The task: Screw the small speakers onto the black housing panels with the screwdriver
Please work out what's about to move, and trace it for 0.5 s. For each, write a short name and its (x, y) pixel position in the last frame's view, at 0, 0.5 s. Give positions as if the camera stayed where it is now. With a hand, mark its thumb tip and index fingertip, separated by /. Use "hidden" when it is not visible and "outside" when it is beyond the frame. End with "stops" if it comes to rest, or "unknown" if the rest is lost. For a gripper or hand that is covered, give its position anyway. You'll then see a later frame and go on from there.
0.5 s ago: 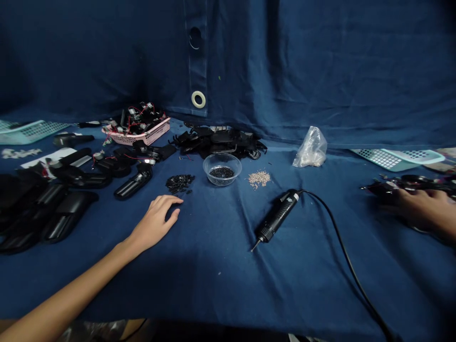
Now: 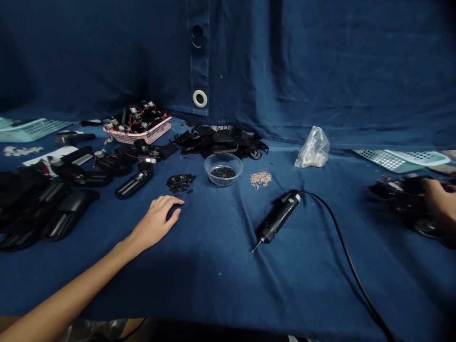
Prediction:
left hand: (180, 210)/(183, 205) (187, 216)/(193, 209)

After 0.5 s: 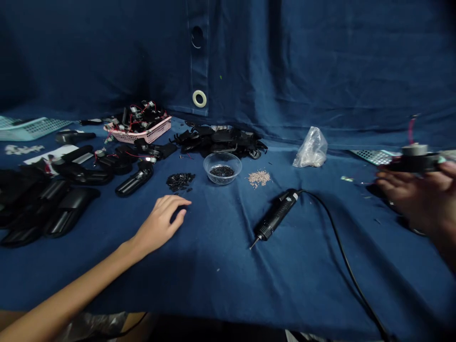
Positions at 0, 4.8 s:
small round speaker with red wires: (415, 159) (231, 241)
left hand: (186, 214)/(192, 207) (105, 100)/(129, 103)
right hand: (414, 168)/(376, 157) (268, 203)/(296, 196)

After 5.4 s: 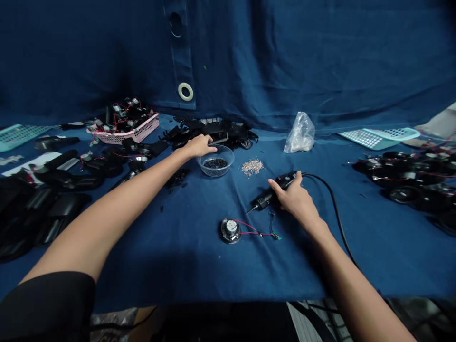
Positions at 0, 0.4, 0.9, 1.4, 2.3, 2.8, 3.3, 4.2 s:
black corded electric screwdriver: (275, 191) (280, 186) (275, 191) (275, 191) (275, 191) (275, 191) (283, 173) (273, 179)
small round speaker with red wires: (230, 230) (230, 230) (231, 226) (230, 225) (230, 224) (230, 224) (207, 228) (213, 231)
black oval housing panel: (216, 137) (209, 124) (189, 221) (208, 228) (216, 225) (214, 229) (227, 236) (231, 230)
left hand: (215, 148)/(212, 140) (201, 117)/(204, 116) (194, 223)/(197, 205) (212, 248)/(213, 227) (214, 242)/(219, 226) (233, 227)/(237, 208) (219, 225)/(202, 228) (227, 251)/(223, 218)
right hand: (269, 180)/(298, 173) (276, 177)/(298, 175) (229, 235)/(223, 219) (229, 230)/(228, 221) (225, 244)/(221, 210) (254, 195)/(261, 184) (280, 167)/(284, 166) (275, 169)/(274, 178)

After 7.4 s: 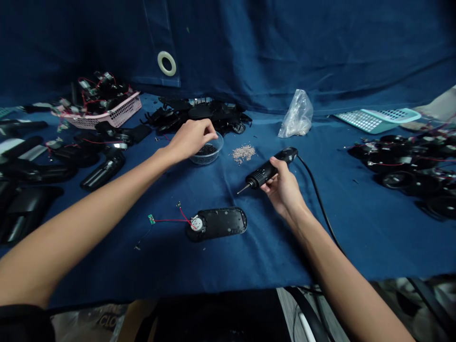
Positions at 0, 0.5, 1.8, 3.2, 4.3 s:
black corded electric screwdriver: (271, 168) (263, 169) (257, 172) (337, 141) (233, 140)
small round speaker with red wires: (196, 224) (196, 224) (196, 224) (198, 223) (206, 216)
black oval housing panel: (217, 223) (217, 223) (217, 223) (217, 222) (226, 217)
left hand: (215, 137)/(213, 136) (228, 188)/(228, 187) (219, 188)/(220, 186) (207, 250)/(211, 209) (216, 239)/(212, 210)
right hand: (271, 158)/(271, 171) (265, 158)/(260, 168) (260, 160)/(252, 171) (323, 140)/(323, 131) (201, 164)/(211, 156)

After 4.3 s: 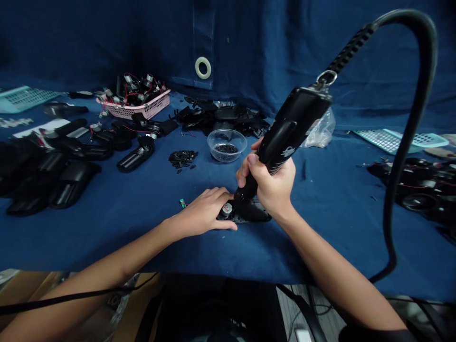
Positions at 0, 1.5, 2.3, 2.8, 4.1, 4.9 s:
black corded electric screwdriver: (281, 138) (265, 149) (270, 148) (268, 147) (291, 176) (291, 176)
small round speaker with red wires: (227, 209) (227, 210) (227, 210) (227, 209) (223, 196) (218, 186)
black oval housing panel: (246, 212) (243, 212) (244, 212) (244, 212) (251, 196) (239, 182)
left hand: (239, 229)/(235, 203) (238, 229)/(236, 196) (238, 229)/(236, 199) (238, 228)/(236, 198) (218, 183)/(224, 176) (217, 179)/(217, 166)
right hand: (249, 155)/(254, 150) (227, 177)/(232, 167) (236, 177)/(238, 166) (236, 173)/(237, 165) (284, 188)/(265, 177) (255, 185)/(245, 176)

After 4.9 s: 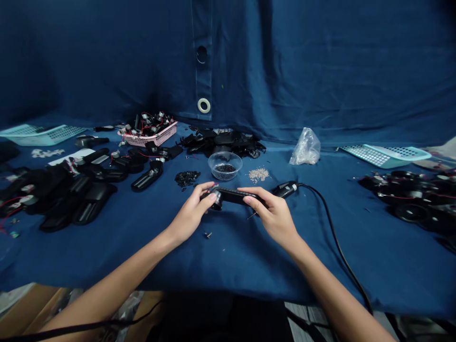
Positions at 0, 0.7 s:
small round speaker with red wires: (215, 199) (102, 114)
black oval housing panel: (232, 196) (115, 112)
left hand: (215, 194)/(215, 184) (118, 113)/(95, 113)
right hand: (245, 197)/(238, 191) (252, 196)/(246, 194)

